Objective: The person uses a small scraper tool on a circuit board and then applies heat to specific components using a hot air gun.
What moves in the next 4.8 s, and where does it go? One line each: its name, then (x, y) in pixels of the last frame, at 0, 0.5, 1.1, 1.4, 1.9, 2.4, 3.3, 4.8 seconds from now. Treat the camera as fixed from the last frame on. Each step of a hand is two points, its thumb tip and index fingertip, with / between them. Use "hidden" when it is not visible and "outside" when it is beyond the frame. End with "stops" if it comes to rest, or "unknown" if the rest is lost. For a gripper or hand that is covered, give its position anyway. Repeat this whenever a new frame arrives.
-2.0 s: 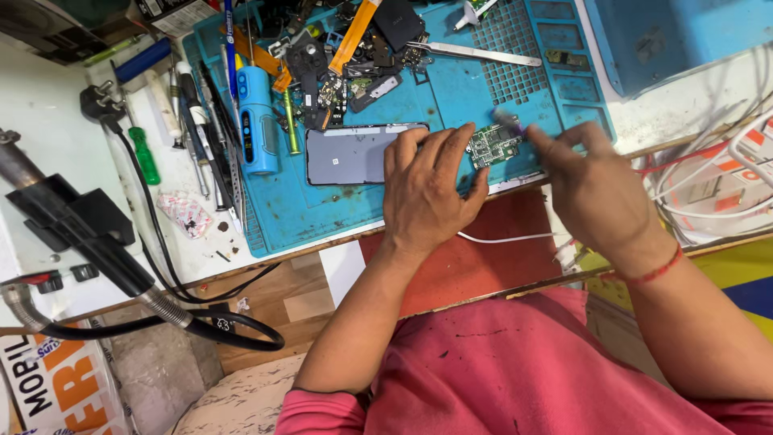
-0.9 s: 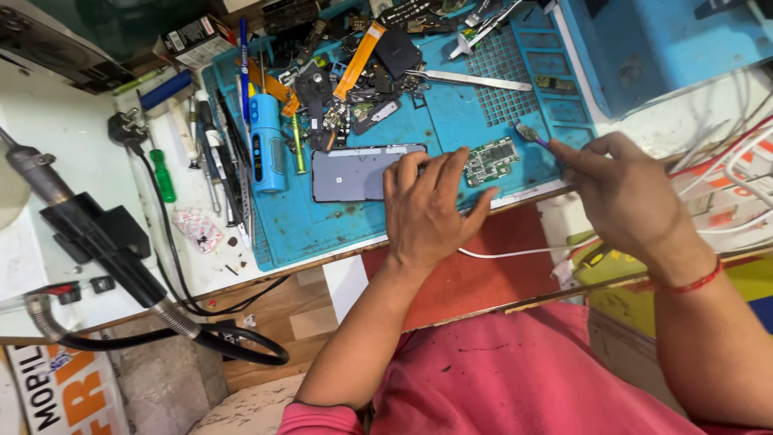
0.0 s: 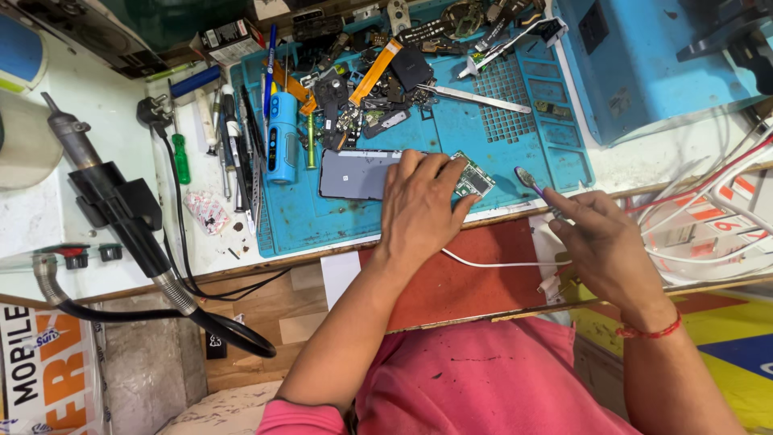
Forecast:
green phone circuit board: (471, 179) (479, 181) (482, 169) (478, 164) (480, 166) (482, 168) (480, 165) (483, 156)
purple and white toothbrush: (541, 193) (533, 198) (499, 164) (504, 172) (501, 160) (523, 191) (490, 145) (497, 151)
left hand: (477, 199)/(465, 157) (477, 204)/(479, 151) (489, 196)/(478, 172) (485, 193)/(473, 173) (486, 198)/(477, 175) (488, 197)/(477, 176) (488, 198)/(476, 173) (488, 188)/(479, 163)
right hand: (554, 227)/(545, 194) (551, 232)/(538, 198) (529, 196)/(505, 165) (530, 202)/(511, 174) (520, 191)/(507, 162) (539, 223)/(522, 191) (514, 180)/(498, 151) (524, 183)/(503, 150)

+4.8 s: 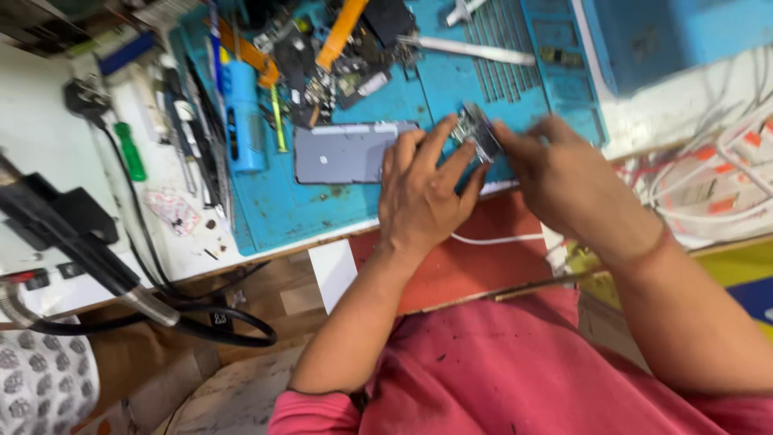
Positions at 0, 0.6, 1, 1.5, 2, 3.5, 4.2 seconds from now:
green phone circuit board: (475, 134) (471, 139) (471, 152) (471, 153) (479, 148) stops
purple and white toothbrush: (490, 127) (533, 149) (504, 139) (498, 137) (485, 153) (505, 148) (510, 159)
left hand: (482, 170)/(471, 143) (465, 164)/(467, 112) (480, 178)/(454, 142) (476, 180)/(450, 138) (480, 182)/(454, 135) (478, 178)/(454, 136) (474, 174)/(462, 138)
right hand: (522, 162)/(497, 126) (545, 195)/(538, 153) (526, 176)/(512, 140) (529, 173)/(506, 135) (532, 184)/(490, 152) (536, 183)/(510, 151) (546, 193)/(520, 161)

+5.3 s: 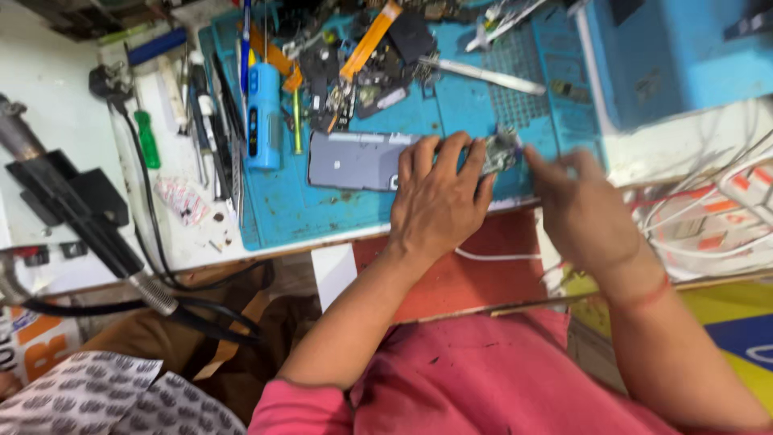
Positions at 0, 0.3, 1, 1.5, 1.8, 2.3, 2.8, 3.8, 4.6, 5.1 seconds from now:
purple and white toothbrush: (521, 144) (522, 142) (524, 152) (534, 142) (513, 153) (526, 143) (529, 146) (554, 121) (586, 75) (586, 75)
left hand: (491, 182)/(479, 143) (491, 177)/(480, 139) (493, 175)/(483, 138) (494, 173)/(479, 136) (494, 173)/(481, 136) (491, 176)/(479, 139) (490, 180)/(478, 144) (488, 190)/(477, 163) (186, 191)/(173, 178) (62, 256)/(108, 224)
right hand: (546, 184)/(528, 147) (552, 182)/(531, 145) (551, 193)/(529, 153) (567, 183)/(542, 144) (550, 201)/(523, 161) (556, 187)/(535, 148) (558, 185)/(534, 152) (566, 161)/(557, 114) (533, 194)/(530, 171) (530, 190)/(528, 168)

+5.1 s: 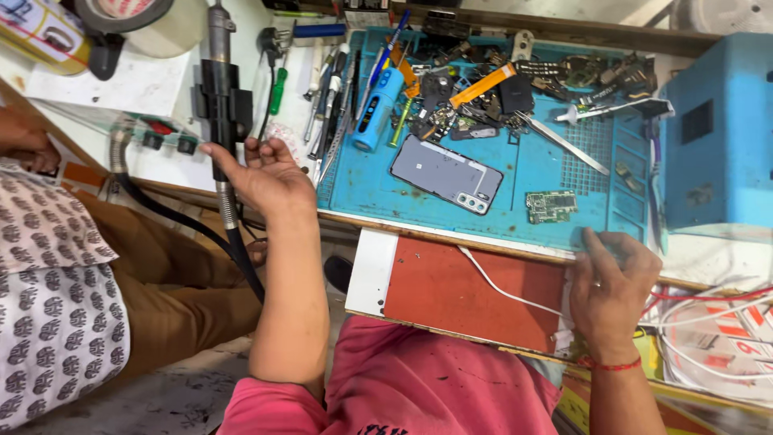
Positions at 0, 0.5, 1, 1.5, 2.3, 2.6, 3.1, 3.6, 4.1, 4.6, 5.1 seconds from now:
black hot air gun with hose: (221, 115) (363, 143) (534, 227) (497, 175) (510, 171) (515, 174) (512, 164) (512, 174) (514, 178) (517, 181) (512, 169)
left hand: (198, 144)/(233, 137) (327, 157)/(326, 159) (540, 225)/(520, 215) (473, 150)/(486, 168) (492, 158)/(496, 174) (496, 159)/(497, 176) (492, 160)/(494, 175) (495, 161)/(496, 177) (492, 163)/(493, 177) (499, 170)/(501, 181) (497, 167)/(497, 179)
right hand: (581, 255)/(586, 235) (582, 250)/(597, 226) (531, 240)/(561, 208) (560, 240)/(600, 171) (551, 236)/(577, 191) (556, 231)/(581, 194) (556, 230)/(582, 192) (558, 234)/(579, 196) (562, 231)/(580, 194) stops

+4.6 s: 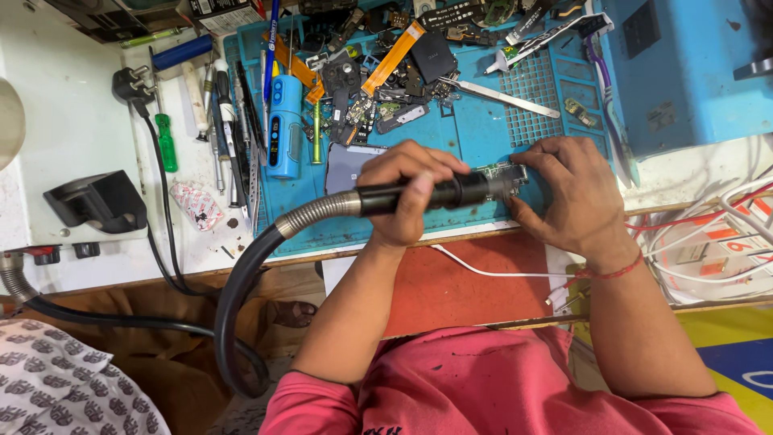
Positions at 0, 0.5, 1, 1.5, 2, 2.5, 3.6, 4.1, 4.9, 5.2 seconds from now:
black hot air gun with hose: (437, 192) (427, 181) (425, 186) (427, 192) (432, 190) (423, 190) (421, 185) (417, 174) (426, 191) (416, 176)
left hand: (423, 173)/(432, 179) (420, 171)/(428, 177) (412, 165)/(424, 173) (408, 168)/(420, 176) (416, 169)/(425, 177) (407, 169)/(419, 176) (400, 164)/(418, 174) (400, 161)/(416, 170) (406, 168)/(423, 175) (400, 163)/(419, 171)

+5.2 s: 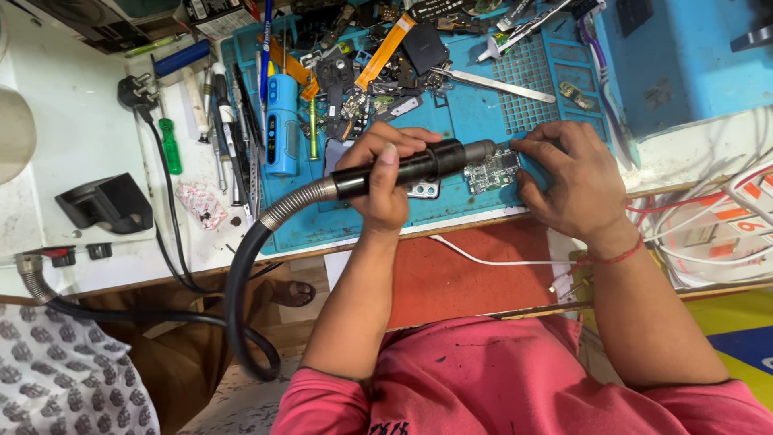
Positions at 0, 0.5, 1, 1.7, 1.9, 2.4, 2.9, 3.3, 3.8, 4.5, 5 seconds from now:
black hot air gun with hose: (411, 168) (418, 182) (416, 171) (412, 181) (408, 177) (416, 170) (400, 157) (397, 153) (395, 163) (439, 190) (386, 188)
left hand: (394, 156)/(414, 162) (398, 160)/(416, 166) (395, 159)/(415, 164) (387, 160)/(408, 165) (383, 155)/(404, 163) (400, 150)/(414, 156) (375, 128)/(402, 138) (375, 125)/(400, 137) (370, 139)/(393, 146) (431, 170)/(440, 168) (404, 159)/(411, 162)
right hand: (523, 176)/(516, 144) (525, 178)/(516, 146) (523, 176)/(516, 144) (524, 177)/(520, 146) (524, 176)/(521, 145) (473, 193)/(523, 124) (491, 201)/(521, 120) (492, 198)/(529, 115) (470, 203)/(511, 140) (460, 204)/(478, 166) (521, 181)/(513, 142)

